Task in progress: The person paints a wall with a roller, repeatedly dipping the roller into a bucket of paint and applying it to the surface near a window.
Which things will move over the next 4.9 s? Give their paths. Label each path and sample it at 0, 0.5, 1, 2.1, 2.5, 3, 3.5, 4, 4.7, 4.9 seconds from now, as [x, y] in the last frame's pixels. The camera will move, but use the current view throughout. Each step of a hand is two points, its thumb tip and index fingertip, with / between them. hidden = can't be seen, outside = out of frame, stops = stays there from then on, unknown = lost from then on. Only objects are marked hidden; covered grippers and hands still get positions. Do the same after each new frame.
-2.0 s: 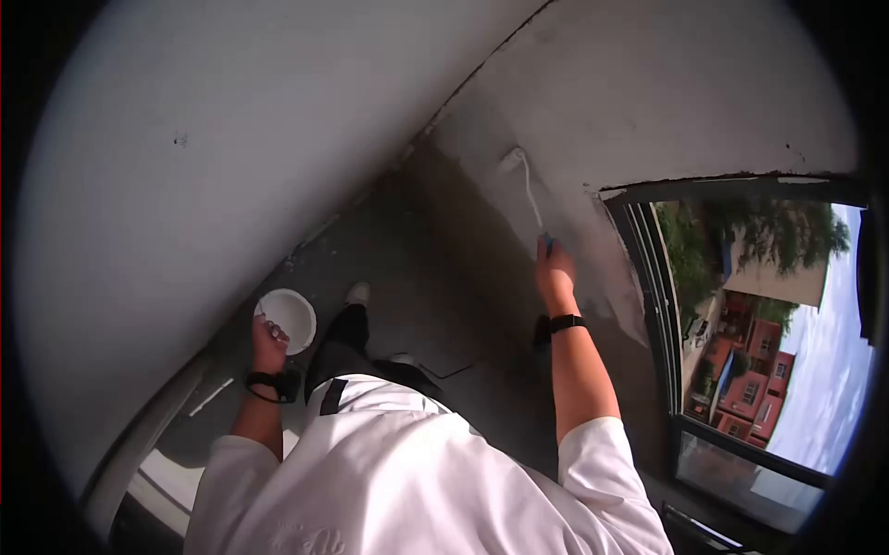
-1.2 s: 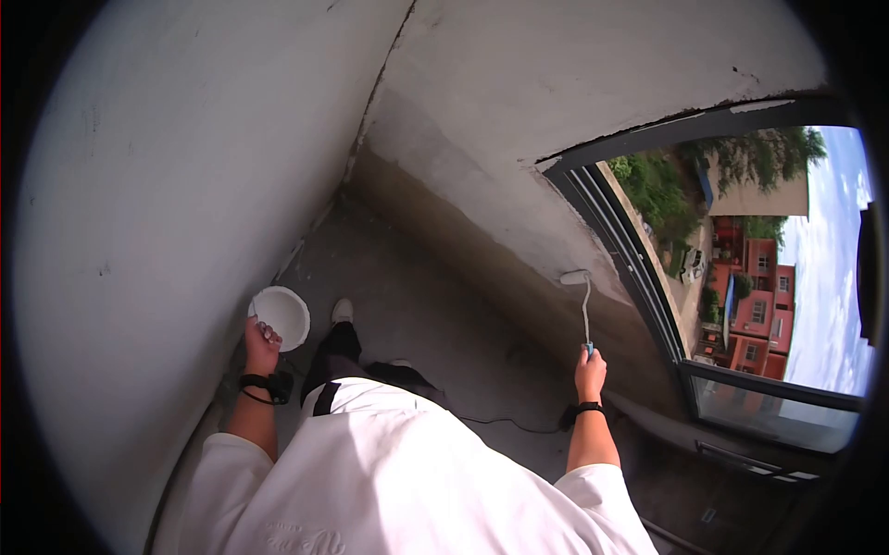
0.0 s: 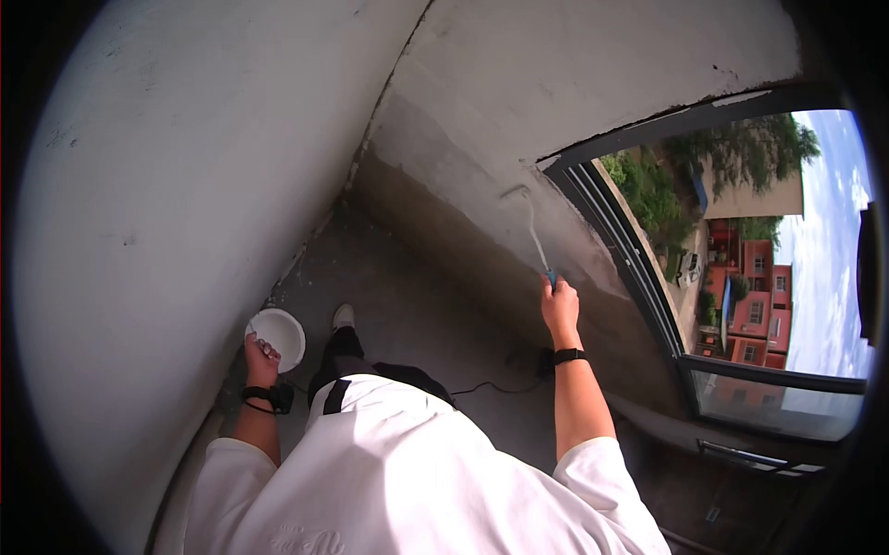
small paint roller with blue handle: [532, 229] [587, 297] [539, 297] [580, 299] [580, 320] [595, 308] [591, 340] [562, 398] [553, 446] [557, 465]
small white paint bucket: [275, 340] [278, 333] [287, 332] [328, 352] [343, 358] [376, 364] [453, 363] [547, 369] [593, 453] [587, 477]
left hand: [253, 330]/[259, 343] [255, 321]/[261, 336] [262, 314]/[265, 331] [284, 330]/[294, 349] [299, 341]/[306, 357] [336, 346]/[347, 361] [430, 337]/[435, 358] [548, 333]/[545, 351] [616, 417]/[604, 438] [616, 445]/[602, 461]
right hand: [545, 276]/[553, 288] [584, 336]/[585, 347] [553, 341]/[557, 354] [576, 336]/[570, 343] [573, 351]/[568, 359] [589, 345]/[583, 350] [581, 370]/[571, 375] [554, 443]/[552, 442] [539, 484]/[539, 486] [543, 492]/[541, 497]

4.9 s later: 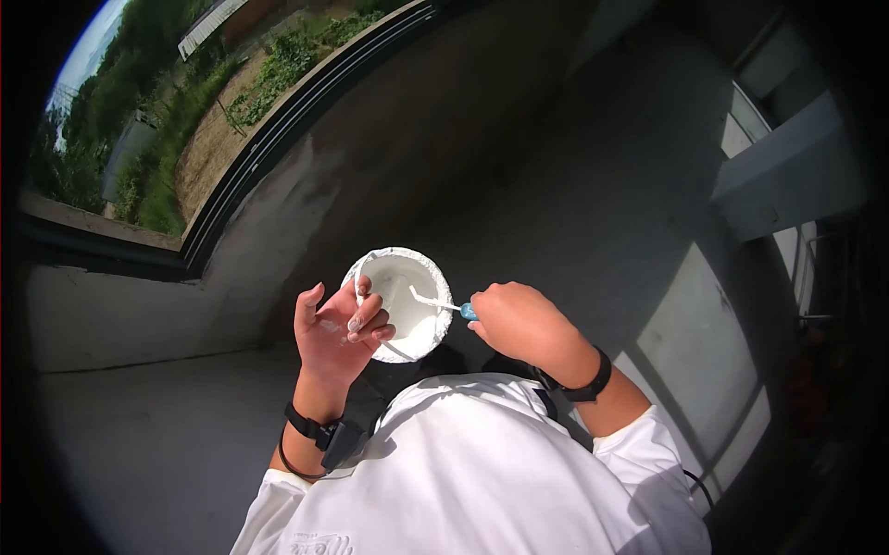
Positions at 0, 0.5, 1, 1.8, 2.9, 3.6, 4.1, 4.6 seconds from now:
small paint roller with blue handle: [428, 301] [449, 313] [450, 315] [463, 313] [420, 303] [348, 314] [327, 328] [324, 332]
small white paint bucket: [397, 304] [416, 311] [416, 316] [418, 318] [354, 328] [263, 355] [240, 373] [233, 382]
left hand: [321, 280]/[361, 289] [330, 294]/[366, 301] [340, 298]/[375, 306] [333, 304]/[368, 307] [306, 318]/[334, 319] [222, 351]/[241, 342] [205, 369]/[226, 361] [201, 378]/[218, 372]
right hand: [476, 323]/[491, 323] [505, 333]/[516, 332] [508, 336]/[519, 336] [538, 330]/[541, 319] [501, 310]/[490, 292] [424, 317]/[409, 297] [389, 325]/[377, 306] [383, 331]/[368, 309]

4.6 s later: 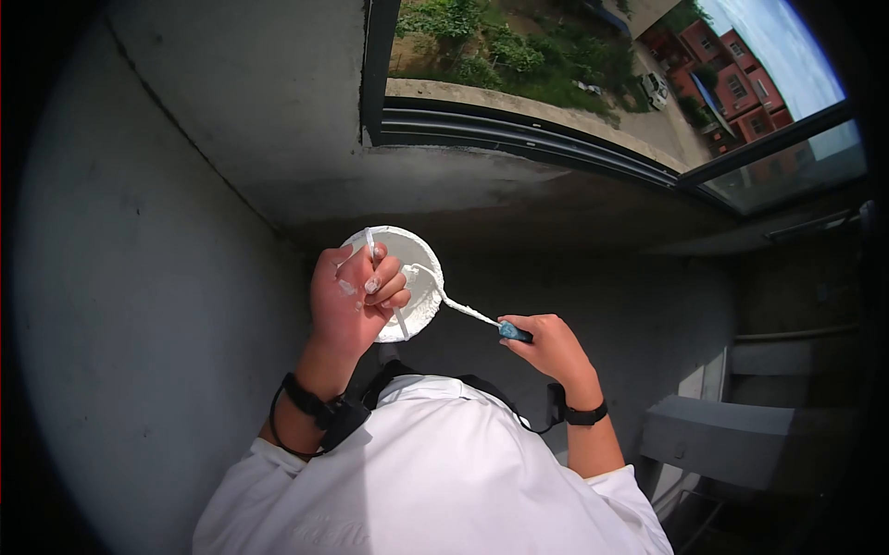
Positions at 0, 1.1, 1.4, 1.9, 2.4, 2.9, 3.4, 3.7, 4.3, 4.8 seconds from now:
small paint roller with blue handle: [449, 301] [497, 265] [531, 240] [540, 216] [519, 206] [528, 208] [547, 219] [510, 206] [542, 221] [464, 238]
small white paint bucket: [390, 283] [385, 280] [385, 287] [354, 329] [345, 373] [342, 394] [344, 402] [345, 403] [377, 365] [413, 329]
left hand: [347, 243]/[376, 258] [351, 246]/[379, 249] [361, 268]/[363, 263] [309, 324]/[310, 314] [284, 377]/[299, 387] [284, 406]/[298, 405] [286, 420]/[304, 415] [289, 423]/[306, 416] [324, 372]/[340, 375] [378, 318]/[391, 322]
right hand: [507, 342]/[504, 320] [541, 307]/[543, 296] [559, 287]/[562, 279] [568, 250]/[572, 247] [551, 234]/[558, 231] [560, 235]/[566, 234] [573, 247]/[576, 247] [543, 235]/[547, 234] [565, 255]/[566, 256] [520, 296]/[504, 250]

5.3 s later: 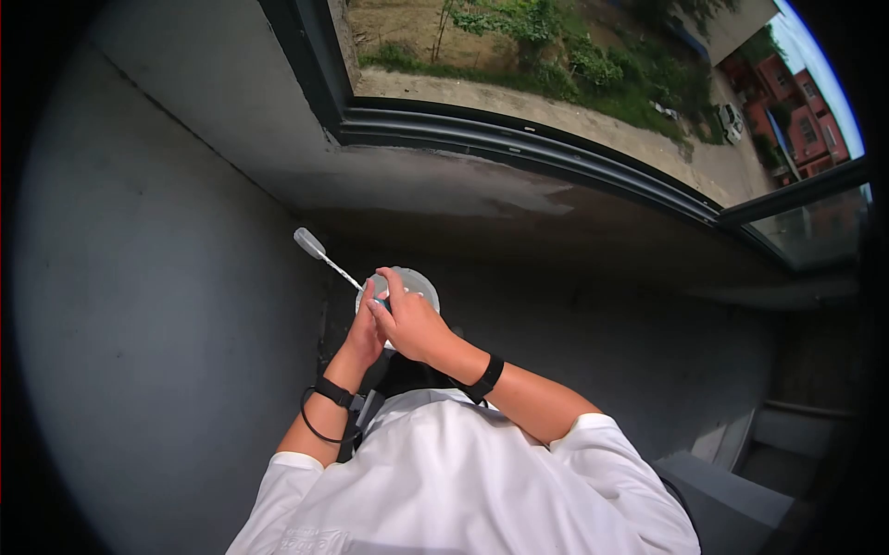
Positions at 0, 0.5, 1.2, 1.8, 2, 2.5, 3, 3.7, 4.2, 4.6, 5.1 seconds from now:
small paint roller with blue handle: [340, 271] [326, 285] [312, 301] [318, 297] [320, 297] [315, 299] [307, 303] [302, 303] [319, 277] [404, 230] [552, 221]
small white paint bucket: [403, 298] [374, 306] [371, 316] [381, 314] [383, 314] [378, 313] [367, 317] [352, 322] [349, 318] [353, 314] [307, 361]
left hand: [367, 279]/[403, 286] [349, 283]/[376, 289] [328, 290]/[352, 295] [334, 288]/[357, 293] [336, 287]/[359, 291] [331, 287]/[353, 292] [322, 291]/[346, 295] [320, 297]/[348, 299] [349, 290]/[377, 300] [345, 287]/[363, 302] [271, 361]/[285, 368]
right hand: [373, 303]/[383, 271] [492, 232]/[457, 264] [774, 432]/[740, 450] [803, 397]/[763, 422] [801, 387]/[760, 413] [805, 361]/[751, 403] [739, 451]/[611, 484] [352, 343]/[373, 335] [355, 334]/[366, 337] [451, 299]/[455, 316] [588, 277]/[588, 290]

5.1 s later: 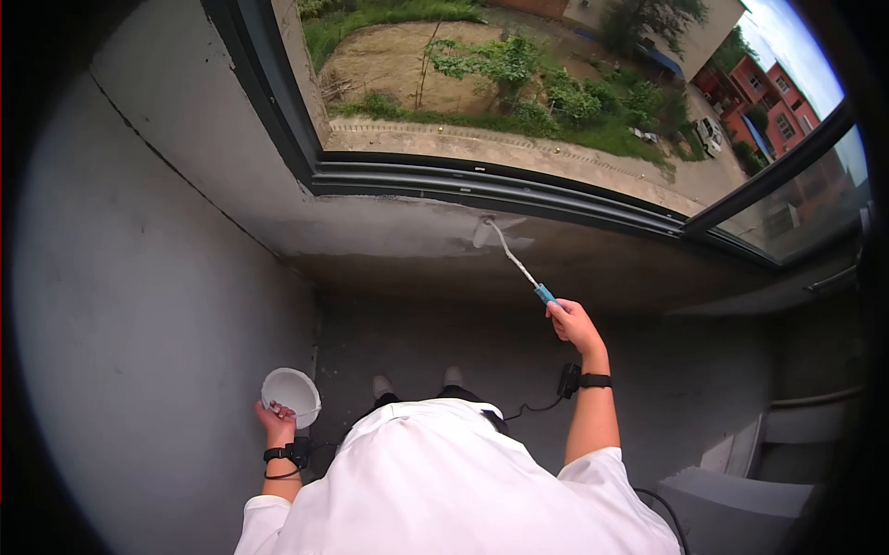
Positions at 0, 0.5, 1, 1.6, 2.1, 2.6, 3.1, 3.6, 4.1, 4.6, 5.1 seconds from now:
small paint roller with blue handle: [508, 254] [478, 241] [547, 257] [488, 242] [450, 248] [404, 239] [457, 244] [503, 252] [509, 251] [490, 256] [477, 268]
small white paint bucket: [290, 398] [321, 482] [330, 477] [331, 484] [328, 485] [318, 467] [307, 452] [305, 446] [320, 454] [332, 457] [334, 448]
left hand: [257, 397]/[270, 404] [268, 493]/[283, 487] [286, 503]/[296, 494] [282, 510]/[296, 505] [292, 503]/[304, 501] [287, 480]/[297, 476] [283, 459]/[288, 462] [276, 454]/[284, 457] [283, 465]/[296, 463] [294, 468]/[308, 470] [300, 460]/[314, 461]
right hand: [549, 304]/[550, 317] [525, 273]/[526, 283] [588, 294]/[586, 305] [537, 275]/[532, 285] [498, 290]/[496, 295] [451, 276]/[448, 283] [499, 296]/[492, 299] [541, 303]/[531, 303] [548, 299]/[537, 300] [535, 303]/[537, 302] [534, 297]/[540, 285]

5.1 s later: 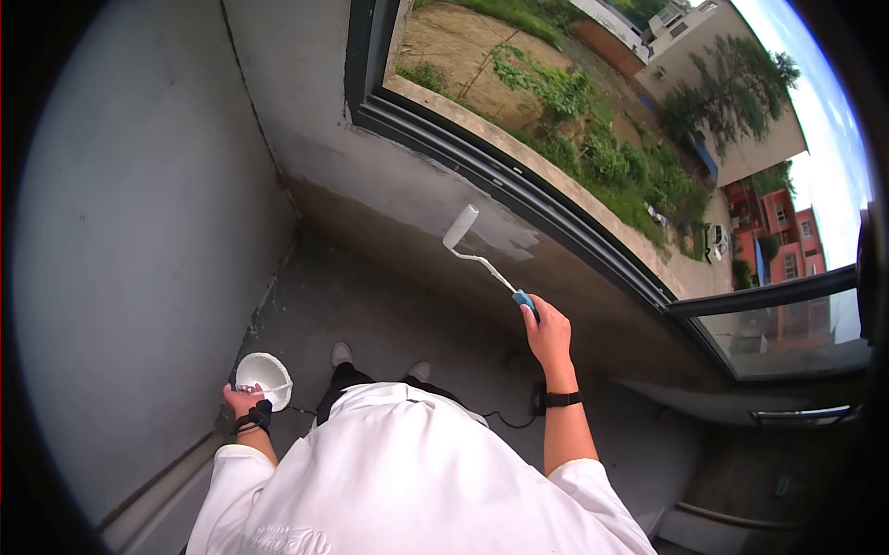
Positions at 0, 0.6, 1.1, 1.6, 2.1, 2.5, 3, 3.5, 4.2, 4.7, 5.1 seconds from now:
small paint roller with blue handle: [481, 259] [486, 241] [482, 244] [491, 252] [527, 276] [536, 280] [524, 270] [533, 274] [539, 279] [538, 277] [565, 301]
left hand: [225, 381]/[238, 387] [226, 384]/[237, 390] [224, 375]/[236, 376] [223, 371]/[235, 378] [225, 366]/[238, 375] stops
right hand: [522, 308]/[531, 299] [515, 293]/[523, 292] [504, 293]/[509, 299] [508, 305]/[510, 311] [539, 327]/[539, 331] [547, 333]/[547, 335] [539, 318]/[542, 322] [547, 324]/[547, 325] [552, 328]/[551, 331] [555, 328]/[553, 330] [573, 349]/[572, 349]

